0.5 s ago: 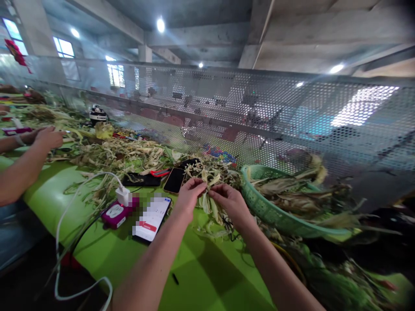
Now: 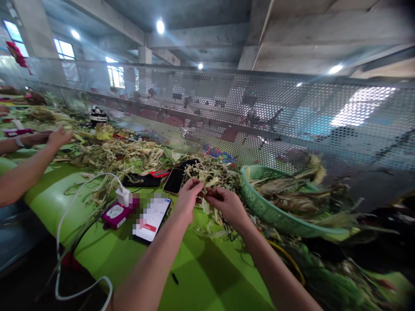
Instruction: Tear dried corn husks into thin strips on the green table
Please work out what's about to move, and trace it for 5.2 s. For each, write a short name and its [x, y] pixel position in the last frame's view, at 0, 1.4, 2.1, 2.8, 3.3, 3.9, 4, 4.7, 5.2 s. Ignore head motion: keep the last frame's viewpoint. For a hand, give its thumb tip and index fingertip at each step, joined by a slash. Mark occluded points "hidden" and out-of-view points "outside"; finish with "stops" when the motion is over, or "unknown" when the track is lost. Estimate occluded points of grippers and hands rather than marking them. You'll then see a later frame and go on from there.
pale dried corn husk: [204, 195] [212, 196] [216, 195] [211, 195] [212, 195] [216, 195] [216, 195] [216, 194] [212, 192]
left hand: [205, 184]/[201, 185] [213, 191]/[208, 187] [218, 193]/[216, 191] [209, 187]/[209, 189] [213, 191]/[211, 194] [219, 197]/[218, 193] [221, 198]/[218, 194] [217, 193]/[218, 192] [210, 189]/[211, 188]
right hand: [206, 197]/[208, 198] [216, 194]/[215, 194] [218, 188]/[220, 190] [216, 195]/[215, 191] [221, 195]/[213, 195] [218, 189]/[217, 187] [217, 188]/[218, 187] [217, 188]/[220, 187] [213, 188]/[220, 189]

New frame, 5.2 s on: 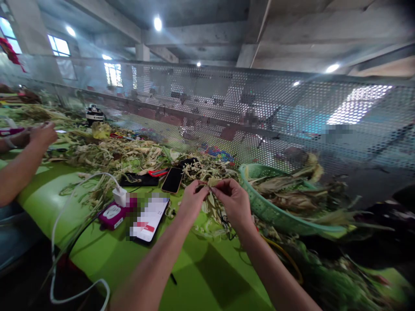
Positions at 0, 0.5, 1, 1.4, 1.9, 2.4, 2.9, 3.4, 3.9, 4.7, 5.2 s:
pale dried corn husk: [210, 191] [211, 193] [209, 195] [211, 198] [209, 201] [208, 202] [212, 195] stops
left hand: [209, 188]/[209, 187] [210, 188]/[210, 190] [210, 194]/[212, 196] [212, 198]/[212, 198] [210, 205]/[212, 203] [206, 209]/[210, 205] [215, 192]/[214, 187] [213, 187]/[211, 187] [212, 189]/[208, 190] [213, 194]/[217, 191] [214, 189]/[217, 190]
right hand: [211, 187]/[218, 188] [214, 187]/[215, 186] [215, 197]/[212, 196] [214, 197]/[217, 195] [212, 202]/[211, 200] [211, 202]/[209, 202] [214, 186]/[218, 188] [215, 186]/[218, 189] [214, 187]/[215, 184] [216, 192]/[217, 191] [218, 190]/[215, 190]

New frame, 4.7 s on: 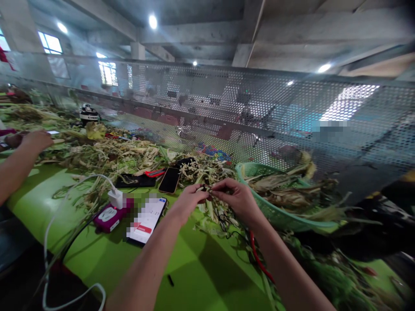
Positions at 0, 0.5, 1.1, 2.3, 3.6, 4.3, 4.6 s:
pale dried corn husk: [209, 196] [208, 195] [209, 196] [209, 193] [207, 192] [203, 191] [201, 192]
left hand: [210, 194]/[214, 191] [211, 189]/[214, 189] [213, 192]/[210, 187] [213, 191]/[211, 186] [209, 185]/[205, 181] [205, 183]/[199, 178] [202, 181]/[196, 178]
right hand: [212, 192]/[213, 190] [215, 190]/[212, 189] [214, 189]/[213, 189] [215, 188]/[211, 189] [213, 192]/[205, 189] [209, 193]/[203, 190] [206, 194]/[202, 192]

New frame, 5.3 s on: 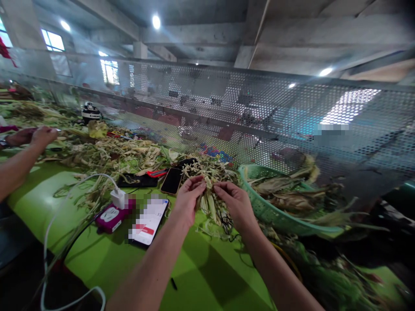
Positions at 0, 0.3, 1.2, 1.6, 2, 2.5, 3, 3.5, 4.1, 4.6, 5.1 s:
pale dried corn husk: [209, 193] [211, 192] [212, 194] [214, 195] [213, 194] [218, 197] [212, 195] [212, 195] [210, 196] [213, 197] [217, 199]
left hand: [207, 184]/[202, 178] [211, 185]/[206, 179] [214, 187]/[210, 185] [217, 189]/[213, 190] [216, 188]/[213, 191] [225, 203]/[224, 202] [213, 186]/[212, 188] [213, 187]/[210, 187] [211, 187]/[206, 186] [217, 198]/[216, 197] [225, 206]/[225, 207]
right hand: [215, 187]/[213, 188] [215, 189]/[215, 191] [218, 186]/[216, 185] [219, 185]/[220, 190] [218, 186]/[218, 189] [218, 188]/[220, 189] [217, 190]/[217, 193] [219, 187]/[221, 188] [211, 192]/[214, 198] [217, 194]/[213, 194] [216, 192]/[216, 194]

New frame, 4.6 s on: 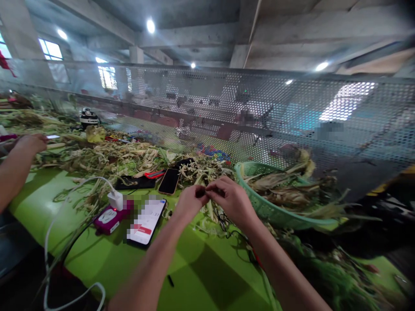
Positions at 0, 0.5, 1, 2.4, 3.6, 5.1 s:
left hand: [212, 196]/[211, 195] [220, 203]/[220, 204] [209, 189]/[208, 187] [206, 185]/[202, 187] [215, 200]/[215, 199] [209, 189]/[211, 189]
right hand: [211, 192]/[207, 192] [211, 190]/[211, 191] [213, 188]/[214, 194] [208, 192]/[209, 193] [213, 190]/[213, 192] [217, 185]/[214, 188]

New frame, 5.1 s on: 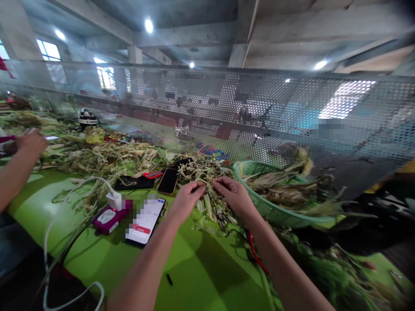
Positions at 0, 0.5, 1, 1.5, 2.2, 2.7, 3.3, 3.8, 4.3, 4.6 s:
right hand: [214, 184]/[212, 187] [208, 189]/[209, 190] [209, 187]/[209, 189] [210, 190]/[211, 185] [211, 187]/[210, 187] [211, 187]/[212, 186] [208, 189]/[207, 188] [210, 187]/[209, 181] [211, 186]/[213, 186] [214, 182]/[218, 183]

